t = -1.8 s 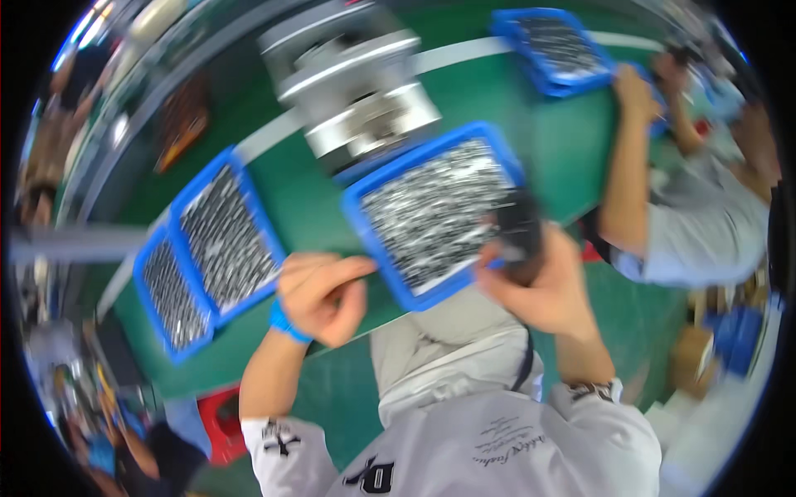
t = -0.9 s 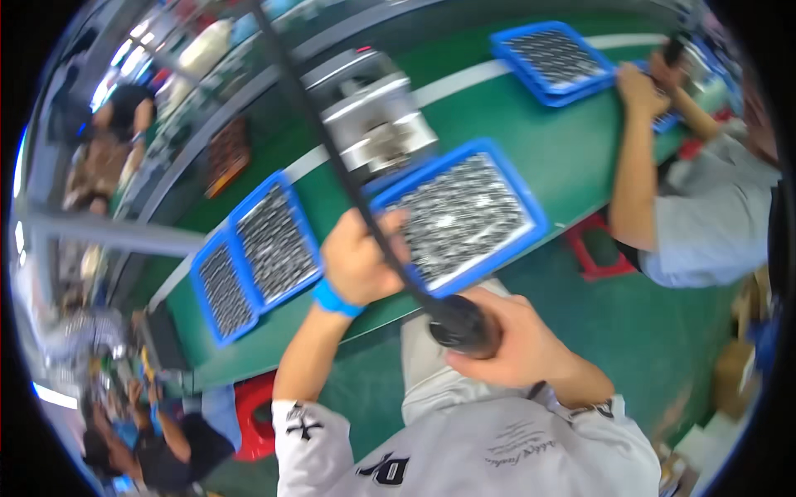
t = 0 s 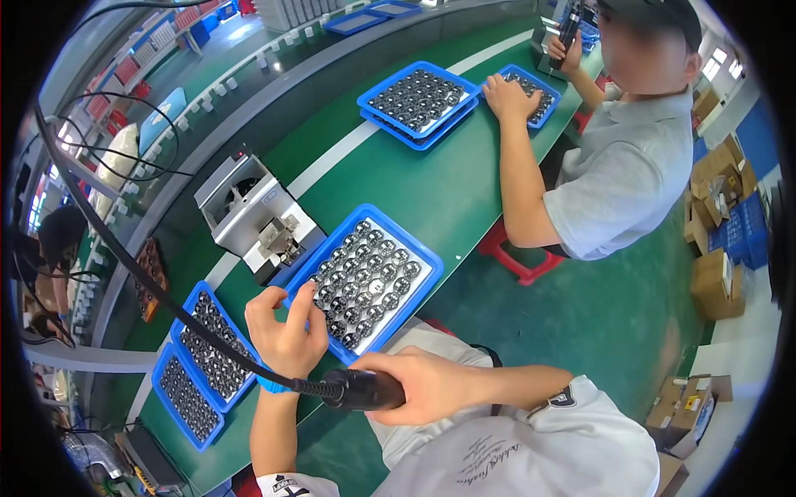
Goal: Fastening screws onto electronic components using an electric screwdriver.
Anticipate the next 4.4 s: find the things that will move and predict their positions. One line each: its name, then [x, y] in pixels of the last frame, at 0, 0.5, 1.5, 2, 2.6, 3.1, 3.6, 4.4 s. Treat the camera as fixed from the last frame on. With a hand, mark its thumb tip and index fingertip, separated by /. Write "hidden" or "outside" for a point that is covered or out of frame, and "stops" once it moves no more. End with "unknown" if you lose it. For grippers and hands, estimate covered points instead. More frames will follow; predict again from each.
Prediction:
black electric screwdriver: [367, 389] [356, 378] [354, 290] [355, 289] [356, 290] [371, 284] [377, 275] [264, 136]
left hand: [301, 305]/[308, 285] [302, 309]/[305, 290] [331, 343]/[329, 329] [334, 342]/[331, 329] [335, 341]/[332, 330] [329, 344]/[330, 331] [329, 336]/[330, 326] [317, 324]/[311, 309]
right hand: [373, 416]/[346, 376] [364, 403]/[345, 368] [344, 330]/[319, 288] [345, 329]/[321, 289] [345, 331]/[325, 292] [357, 327]/[333, 285] [360, 323]/[340, 277] [262, 164]/[263, 147]

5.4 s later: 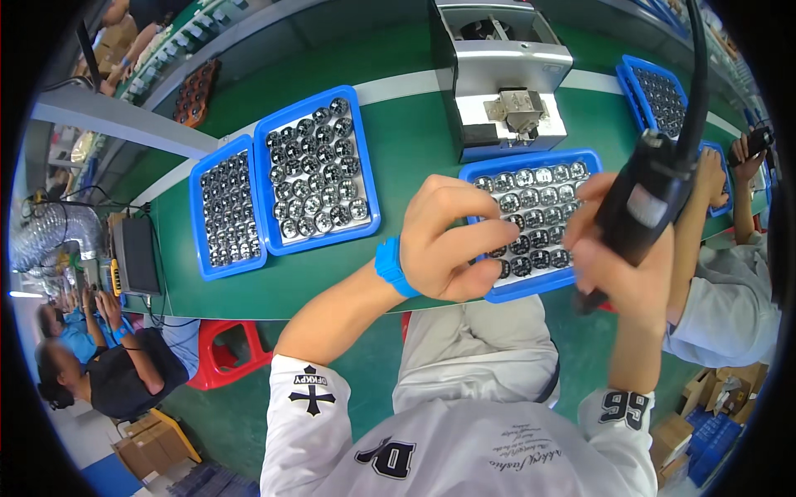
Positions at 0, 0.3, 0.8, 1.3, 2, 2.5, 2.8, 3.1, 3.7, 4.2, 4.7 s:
black electric screwdriver: [636, 211] [604, 244] [590, 246] [595, 248] [590, 252] [585, 256] [587, 244] [650, 262] [659, 296] [689, 224] [645, 95]
left hand: [502, 259]/[510, 231] [501, 277]/[516, 249] [505, 292]/[524, 261] [506, 298]/[521, 268] [503, 303]/[522, 267] [499, 306]/[512, 274] [504, 292]/[517, 249] [493, 218]/[477, 207] [456, 184]/[441, 201] [499, 191]/[482, 202] [475, 205]/[510, 166]
right hand: [572, 246]/[580, 181] [521, 290]/[544, 197] [504, 289]/[554, 178] [503, 289]/[558, 172] [493, 294]/[528, 204] [491, 294]/[526, 216] [514, 267]/[558, 173] [647, 257]/[656, 195] [678, 294]/[671, 238] [764, 188]/[708, 109] unknown

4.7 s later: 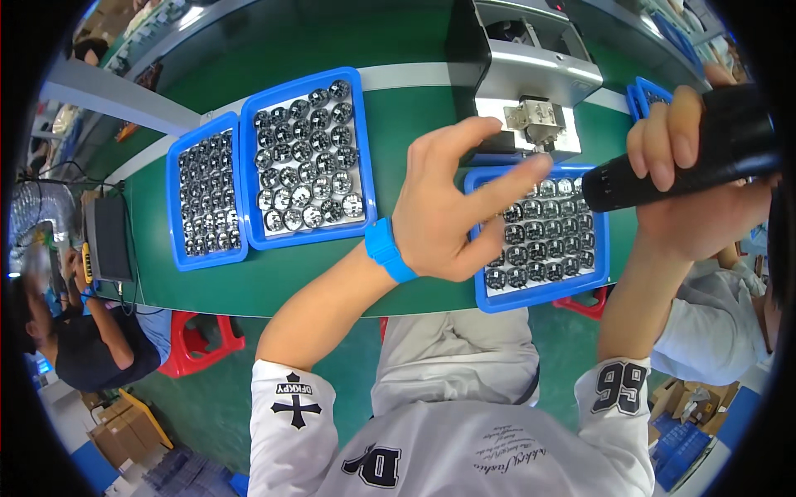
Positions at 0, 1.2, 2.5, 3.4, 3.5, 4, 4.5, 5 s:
black electric screwdriver: [690, 152] [619, 57] [664, 214] [657, 303] [653, 303] [634, 302] [593, 267] [570, 277]
left hand: [486, 217]/[530, 182] [461, 177]/[444, 118] [500, 221]/[475, 103] [455, 260]/[500, 248] [445, 272]/[474, 264] [463, 261]/[478, 259] stops

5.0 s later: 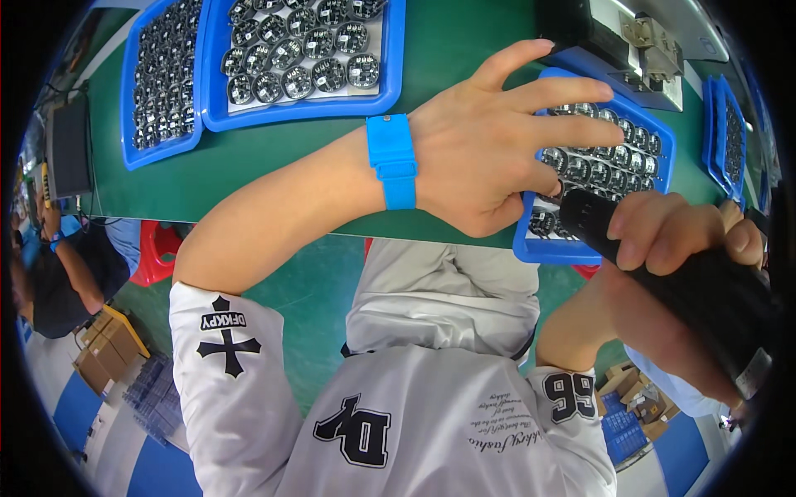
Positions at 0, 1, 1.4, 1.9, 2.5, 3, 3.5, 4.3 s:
black electric screwdriver: [682, 276] hidden [751, 135] [684, 327] [675, 324] [689, 322] hidden [681, 338]
left hand: [510, 191]/[527, 194] [494, 187]/[531, 189] [484, 193]/[556, 195] [481, 221]/[522, 228] [487, 223]/[517, 227] [474, 220]/[527, 227] [487, 223]/[517, 222] [481, 215]/[536, 226]

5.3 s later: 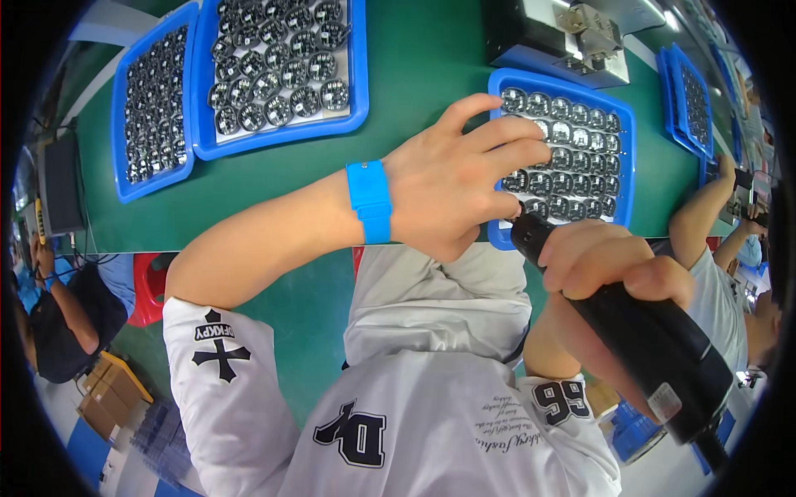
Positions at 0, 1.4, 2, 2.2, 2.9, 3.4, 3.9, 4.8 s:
black electric screwdriver: [628, 323] [700, 93] [710, 90] [713, 86] hidden [735, 119] [697, 100] hidden
left hand: [459, 217]/[504, 215] [486, 164]/[531, 138] [493, 162]/[535, 132] [491, 159]/[532, 132] [486, 154]/[532, 115] [488, 148]/[533, 101] [488, 145]/[524, 100] [489, 145]/[532, 120]
right hand: [606, 324]/[640, 285] [754, 214]/[677, 39] [765, 197]/[653, 20] unknown

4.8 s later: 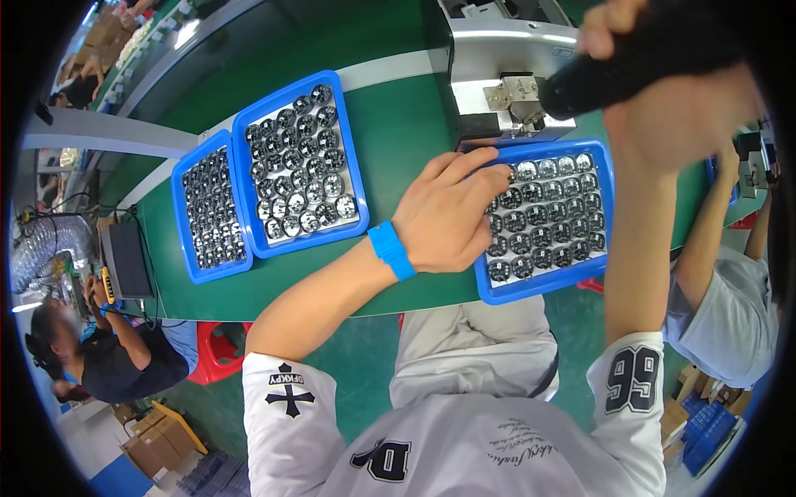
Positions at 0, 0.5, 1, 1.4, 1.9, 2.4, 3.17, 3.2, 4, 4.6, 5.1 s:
black electric screwdriver: [647, 52] [619, 70] [631, 143] [617, 132] [619, 160] [614, 146] [581, 32] [579, 33] [624, 157] [618, 183] [647, 171]
left hand: [470, 217]/[500, 187] [467, 238]/[491, 216] [478, 235]/[503, 213] [478, 235]/[506, 208] [476, 232]/[505, 206] [479, 232]/[505, 207] [473, 227]/[505, 200] [472, 227]/[506, 200] [469, 225]/[495, 196] stops

